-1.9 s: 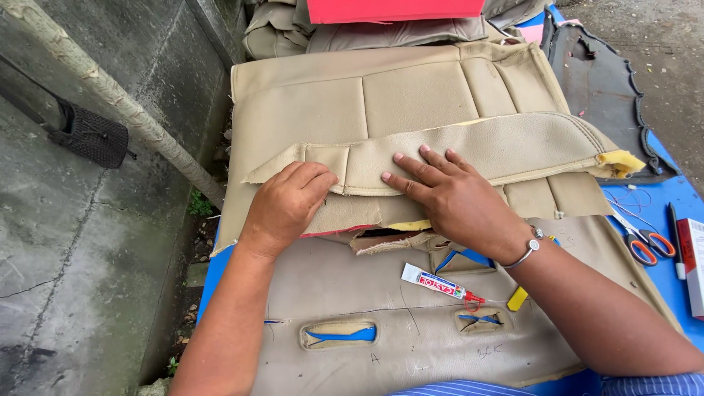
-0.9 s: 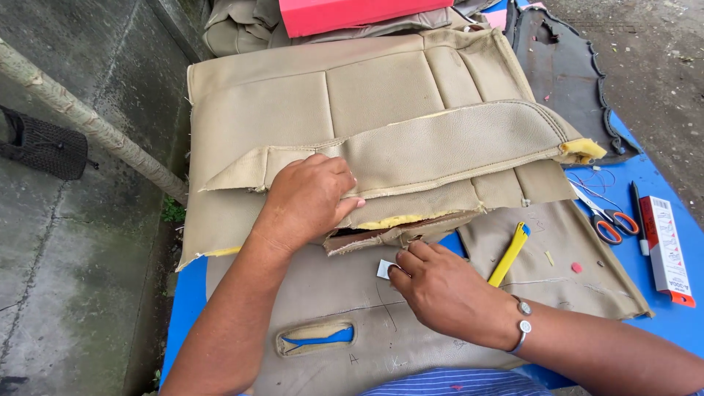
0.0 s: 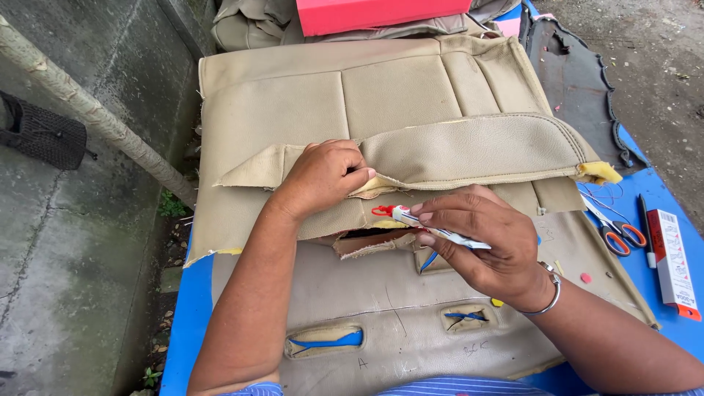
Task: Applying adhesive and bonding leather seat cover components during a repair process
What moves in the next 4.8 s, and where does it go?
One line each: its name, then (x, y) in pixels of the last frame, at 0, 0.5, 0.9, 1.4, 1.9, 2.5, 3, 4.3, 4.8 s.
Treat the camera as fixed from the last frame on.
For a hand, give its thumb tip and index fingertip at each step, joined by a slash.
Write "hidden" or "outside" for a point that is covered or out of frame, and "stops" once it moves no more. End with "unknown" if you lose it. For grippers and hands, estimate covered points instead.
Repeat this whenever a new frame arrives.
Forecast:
Castol glue tube: (440, 230) (441, 182) (454, 169) (529, 158) (492, 172) (470, 174) (470, 174) (426, 192) (488, 182)
red glue nozzle cap: (383, 210) (382, 181) (397, 173) (391, 192) (405, 241) stops
left hand: (368, 173)/(359, 181) (378, 189)/(385, 174) (373, 175)/(375, 186) (381, 208)/(376, 197) (381, 212)/(378, 191) (384, 193)/(381, 185) (381, 179)/(381, 181) (372, 159)/(369, 167) (370, 158)/(367, 167)
right hand: (418, 235)/(416, 222) (428, 185)/(441, 175) (449, 169)/(457, 161) (535, 166)/(533, 145) (503, 176)/(490, 159) (473, 177)/(470, 164) (471, 177)/(469, 164) (442, 223)/(424, 210) (492, 211)/(481, 203)

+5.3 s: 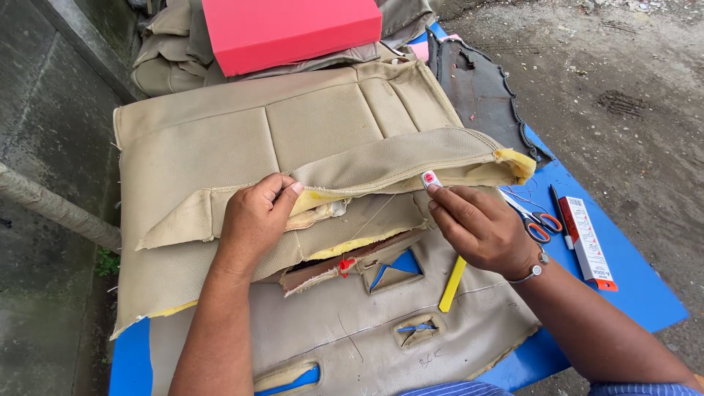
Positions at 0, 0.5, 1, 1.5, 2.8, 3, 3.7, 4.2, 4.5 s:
long beige leather side panel: (347, 173) (350, 173) (347, 174) (348, 171) (354, 163) (355, 162) (357, 161) stops
Castol glue tube: (432, 184) (510, 164) (436, 196) (332, 224) (308, 239) (290, 248) (362, 198) (337, 220) (436, 181)
left hand: (295, 186)/(296, 196) (296, 185)/(297, 194) (294, 182)/(296, 191) (296, 187)/(297, 193) (264, 211)/(276, 214) (266, 210)/(275, 210) (265, 210)/(274, 209) (261, 209)/(272, 208) (268, 204)/(268, 222)
right hand: (436, 211)/(430, 210) (499, 163)/(508, 155) (431, 203)/(422, 199) (329, 228)/(317, 224) (320, 250)/(286, 244) (308, 251)/(276, 254) (346, 205)/(343, 194) (334, 221)/(322, 221) (422, 186)/(426, 176)

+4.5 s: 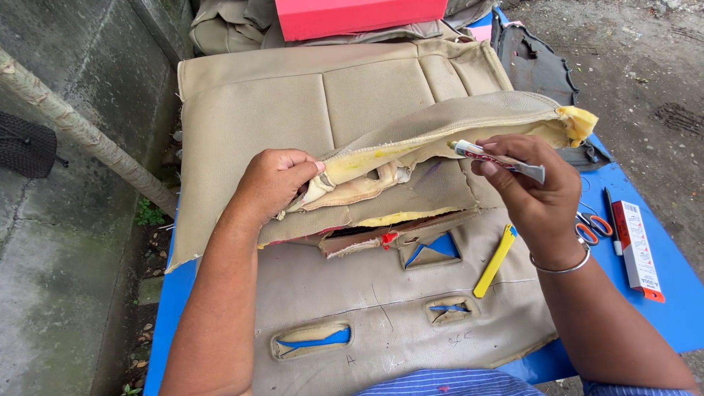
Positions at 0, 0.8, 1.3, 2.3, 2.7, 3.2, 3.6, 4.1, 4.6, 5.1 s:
long beige leather side panel: (416, 135) (421, 134) (420, 131) (418, 135) (418, 119) (320, 59) (387, 169) (397, 155) (391, 138) (388, 141)
Castol glue tube: (497, 160) (434, 274) stops
red glue nozzle cap: (388, 238) (388, 238) (433, 289) (522, 264) stops
left hand: (319, 166)/(317, 184) (313, 168)/(320, 171) (320, 167)/(310, 188) (314, 171)/(322, 175) (304, 135)/(311, 141) (451, 164)/(452, 160) (360, 151)/(377, 106) (332, 157)/(351, 146) (354, 147)/(360, 141) (354, 158)/(361, 153)
right hand: (483, 162)/(489, 152) (423, 268)/(421, 259) (436, 300)/(428, 282) (452, 169)/(448, 153) (463, 145)/(454, 142) (372, 46)/(354, 43) (397, 156)/(390, 142) (480, 212)/(481, 168) (469, 172)/(464, 174) (418, 178)/(418, 151)

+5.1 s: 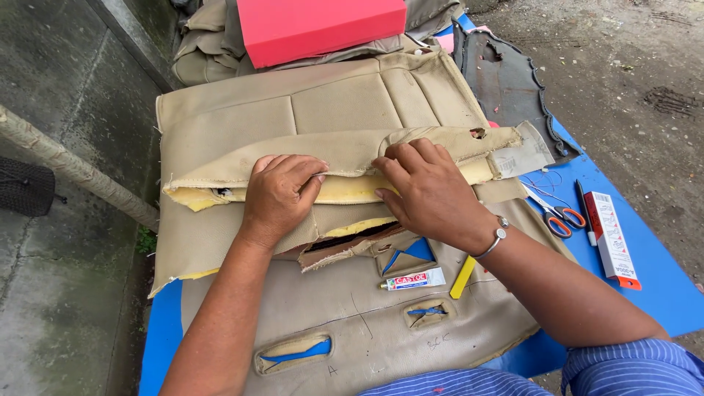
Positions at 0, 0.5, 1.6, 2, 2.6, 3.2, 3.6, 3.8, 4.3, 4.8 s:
left hand: (321, 176)/(327, 170) (365, 230)/(356, 210) (355, 217)/(346, 192) (370, 222)/(363, 192) (381, 215)/(374, 188) (381, 186)/(389, 180) (380, 190)/(388, 179) (379, 190)/(389, 178) (407, 200)/(407, 176) (406, 199)/(406, 177)
right hand: (381, 190)/(377, 164) (367, 174)/(362, 170) (371, 199)/(365, 201) (438, 195)/(428, 189) (431, 201)/(416, 198) (400, 191)/(401, 179) (418, 166)/(421, 169) (431, 170)/(430, 186) (443, 177)/(429, 182) (477, 173)/(459, 180)

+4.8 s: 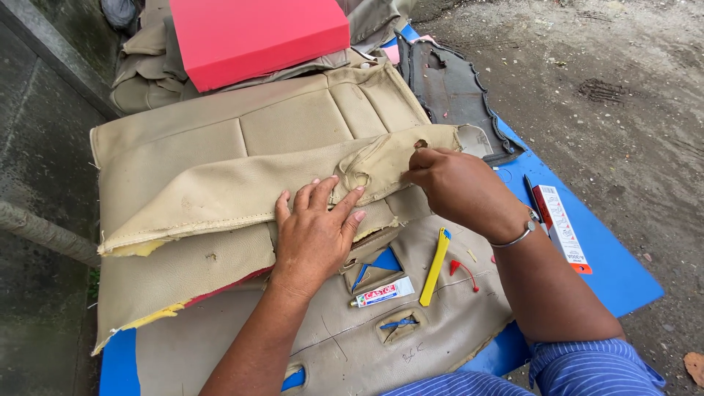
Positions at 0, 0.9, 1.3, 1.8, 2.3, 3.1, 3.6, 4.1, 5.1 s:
long beige leather side panel: (303, 178) (302, 175) (298, 172) (304, 159) (304, 155) (290, 158) (306, 163) (313, 168) (307, 164)
Castol glue tube: (384, 294) (384, 294) (384, 294) (384, 294) (384, 294) (384, 294) (384, 294) (384, 294) (453, 249)
red glue nozzle cap: (455, 266) (455, 266) (455, 266) (455, 266) hidden hidden hidden hidden (468, 278)
left hand: (361, 215)/(360, 192) (363, 216)/(362, 191) (363, 217)/(358, 190) (272, 213)/(275, 198) (237, 220)/(239, 207) (206, 211)/(217, 209) (209, 229)/(220, 224) (293, 216)/(296, 193) (309, 213)/(301, 188)
right hand: (427, 181)/(411, 189) (427, 179)/(422, 169) (375, 211)/(368, 207) (376, 178)/(377, 171) (330, 194)/(310, 194) (297, 213)/(284, 197) (308, 218)/(294, 196) (319, 224)/(306, 200) (443, 265)/(434, 254)

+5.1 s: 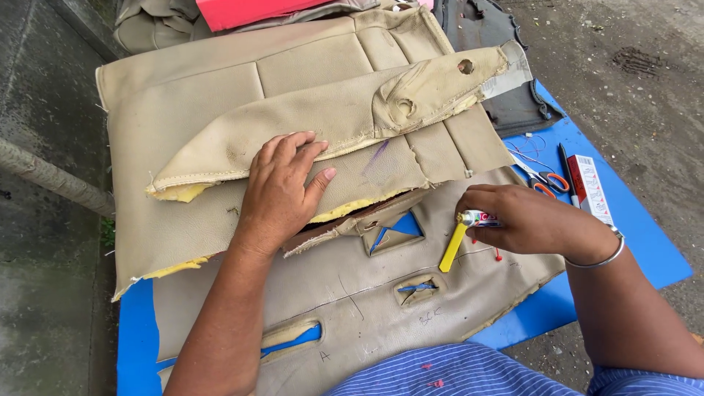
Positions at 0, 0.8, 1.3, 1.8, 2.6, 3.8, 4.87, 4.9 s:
long beige leather side panel: (341, 113) (329, 101) stops
Castol glue tube: (482, 219) (334, 133) (344, 136) (343, 133) (383, 83) (310, 157) stops
red glue nozzle cap: (495, 249) (319, 148) (307, 149) (313, 158) (297, 148) (286, 155) stops
left hand: (332, 172)/(324, 145) (326, 168)/(323, 148) (304, 155)/(306, 149) (303, 158)/(308, 156) (294, 151)/(299, 149) (298, 158)/(289, 149) (304, 163)/(257, 105) (305, 163)/(252, 102)
right hand: (469, 235)/(460, 222) (329, 150)/(335, 137) (324, 148)/(323, 135) (327, 150)/(323, 135) (382, 98)/(378, 53) (318, 165)/(311, 144) (313, 173)/(305, 147) (313, 172)/(304, 145)

